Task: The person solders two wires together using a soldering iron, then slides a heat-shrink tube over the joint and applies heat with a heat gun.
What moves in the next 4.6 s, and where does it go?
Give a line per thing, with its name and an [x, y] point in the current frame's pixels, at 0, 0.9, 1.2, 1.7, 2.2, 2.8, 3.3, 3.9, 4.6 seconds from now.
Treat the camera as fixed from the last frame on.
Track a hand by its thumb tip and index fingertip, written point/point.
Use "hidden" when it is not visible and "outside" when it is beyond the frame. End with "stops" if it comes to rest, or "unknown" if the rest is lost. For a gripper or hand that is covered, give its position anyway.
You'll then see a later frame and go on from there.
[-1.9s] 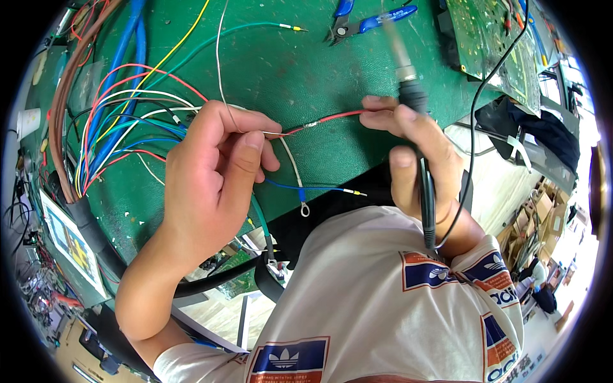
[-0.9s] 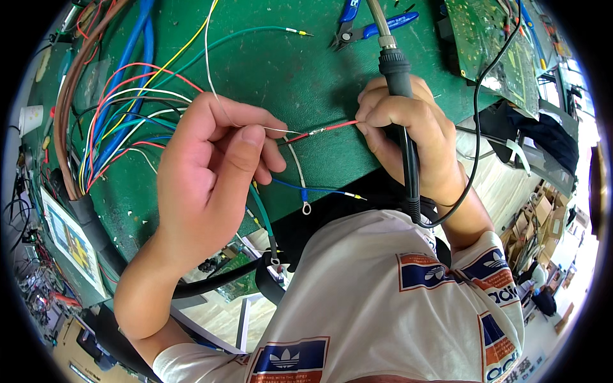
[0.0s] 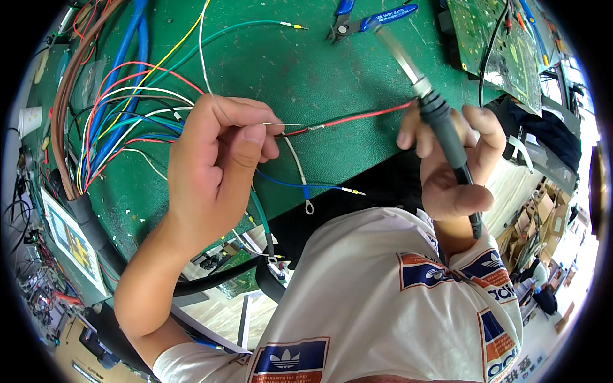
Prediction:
soldering iron: [438, 115] [393, 179] [386, 183] [388, 181] [388, 181] [385, 184] [388, 184] [385, 180] [392, 174]
solder wire: [207, 81] [233, 89] [238, 90] [256, 93] [263, 94] [252, 91] stops
left hand: [259, 124]/[262, 120] [269, 128]/[270, 118] [270, 128]/[273, 118] [275, 132]/[280, 125] [277, 135]/[286, 125] [276, 125]/[276, 120] stops
right hand: [490, 233]/[465, 109] [391, 200]/[416, 181] [382, 201]/[406, 185] [387, 199]/[409, 181] [385, 199]/[409, 180] [381, 203]/[405, 187] [383, 203]/[407, 188] [381, 200]/[406, 181] [396, 192]/[417, 170]

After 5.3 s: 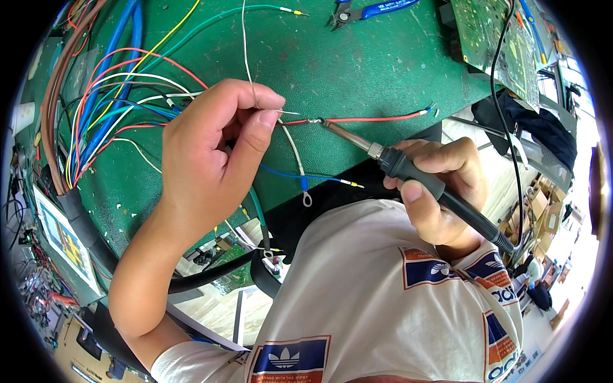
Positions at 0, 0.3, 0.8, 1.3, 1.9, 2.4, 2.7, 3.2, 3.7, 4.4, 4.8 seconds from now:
soldering iron: [397, 165] [416, 165] [407, 136] [399, 134] [394, 131] [392, 137] [394, 137] [394, 166] [388, 170] [382, 163] [383, 161]
solder wire: [250, 77] [242, 72] [248, 72] [251, 72] [235, 77] [224, 67] [209, 72] [226, 71] [227, 71] [238, 72] [244, 75]
left hand: [264, 114]/[270, 102] [264, 115]/[268, 101] [266, 118]/[273, 109] [264, 126]/[274, 115] [257, 135]/[269, 121] [254, 124]/[255, 101] [266, 132]/[263, 121] [271, 125]/[266, 114] [275, 123]/[266, 114] [280, 119]/[269, 117] [275, 127]/[272, 118]
right hand: [403, 184]/[424, 163] [422, 191]/[444, 166] [405, 170]/[431, 140] [383, 167]/[414, 139] [377, 163]/[411, 140] [375, 170]/[411, 144] [378, 171]/[413, 144] [389, 197]/[417, 167] [383, 195]/[411, 170] [380, 190]/[406, 165] [382, 186]/[405, 162]

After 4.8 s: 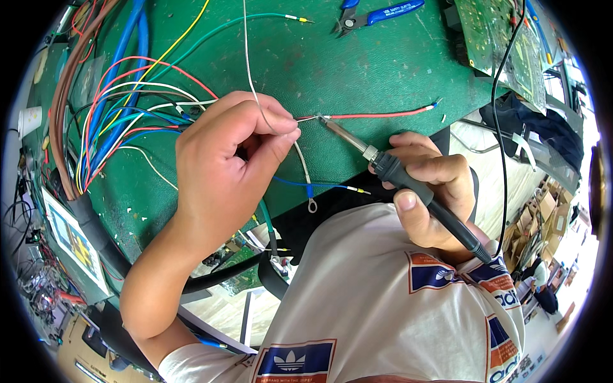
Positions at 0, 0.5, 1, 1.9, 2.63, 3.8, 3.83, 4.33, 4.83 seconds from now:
soldering iron: [389, 169] [389, 169] [394, 166] [419, 135] [401, 140] [403, 150] [406, 161] [399, 173] [393, 172]
solder wire: [252, 84] [246, 79] [246, 79] [239, 74] [221, 67] [260, 80] [262, 80] [267, 83] [271, 80]
left hand: [283, 135]/[280, 126] [283, 124]/[271, 123] [284, 127]/[273, 122] [280, 123]/[270, 125] [263, 113]/[254, 107] [288, 133]/[281, 122] [288, 132]/[281, 122] [289, 139]/[288, 133] [293, 137]/[290, 131]
right hand: [388, 193]/[411, 169] [391, 192]/[412, 170] [394, 187]/[414, 166] [415, 181]/[442, 144] [381, 179]/[415, 149] [394, 188]/[426, 158] [397, 192]/[428, 163] [406, 201]/[426, 174] [400, 198]/[420, 171]

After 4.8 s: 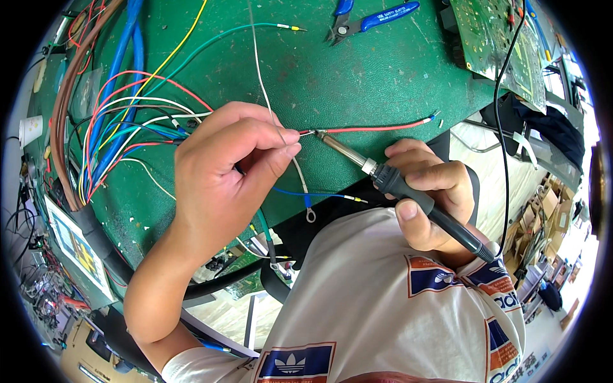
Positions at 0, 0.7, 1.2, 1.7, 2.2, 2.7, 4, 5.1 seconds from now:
soldering iron: [389, 181] [387, 180] [391, 179] [410, 173] [387, 145] [385, 149] [403, 169] [393, 179]
solder wire: [264, 92] [270, 93] [267, 92] [266, 91] [251, 87] [236, 94] [262, 93] [268, 94]
left hand: [289, 147]/[285, 143] [282, 144]/[276, 140] [279, 143]/[274, 136] [279, 141]/[274, 134] [277, 139]/[270, 131] [273, 143]/[265, 135] [286, 149]/[281, 139] [293, 151]/[292, 142]
right hand: [396, 206]/[416, 179] [394, 203]/[413, 178] [397, 202]/[416, 178] [412, 206]/[436, 174] [369, 179]/[402, 153] [364, 179]/[399, 159] [408, 200]/[426, 167] [404, 198]/[414, 172]

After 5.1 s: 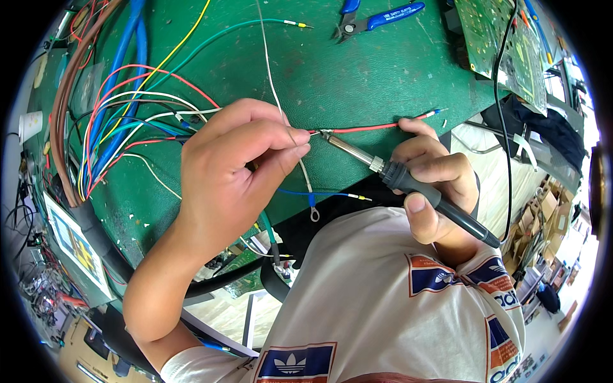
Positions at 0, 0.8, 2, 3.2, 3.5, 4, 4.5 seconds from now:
right hand: [408, 197]/[418, 171] [405, 199]/[417, 176] [395, 203]/[411, 179] [410, 197]/[421, 175] [422, 199]/[430, 172] [416, 200]/[426, 175] [403, 205]/[419, 177]

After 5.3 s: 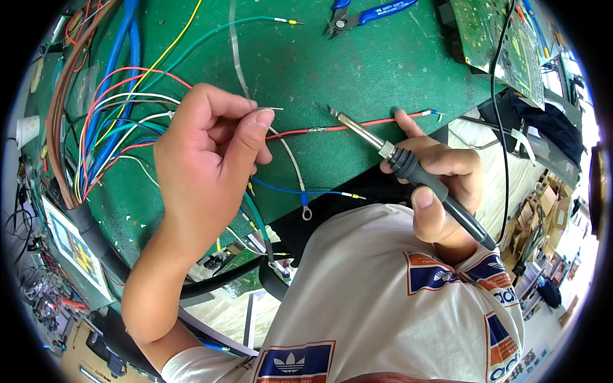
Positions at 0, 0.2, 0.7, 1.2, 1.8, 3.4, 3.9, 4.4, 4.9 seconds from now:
soldering iron: [406, 165] [406, 163] [414, 150] [421, 143] [425, 133] [389, 160] [376, 159] [370, 158] [367, 156]
solder wire: [240, 77] [254, 79] [253, 78] [247, 40] stops
spliced red wire: [333, 128] [335, 128] [338, 128] [341, 128] [334, 116] [282, 87] [281, 86] hidden hidden
left hand: [264, 118]/[257, 114] [265, 120]/[257, 126] [258, 149]/[272, 129] [266, 143]/[273, 127] [258, 142]/[265, 124] [214, 142]/[208, 135] [218, 143]/[216, 145] unknown
right hand: [419, 197]/[430, 166] [420, 192]/[432, 160] [424, 186]/[435, 151] [423, 185]/[443, 146] [424, 177]/[447, 137] [390, 198]/[418, 154] [374, 196]/[404, 153] [369, 193]/[396, 151] [367, 190]/[393, 147]

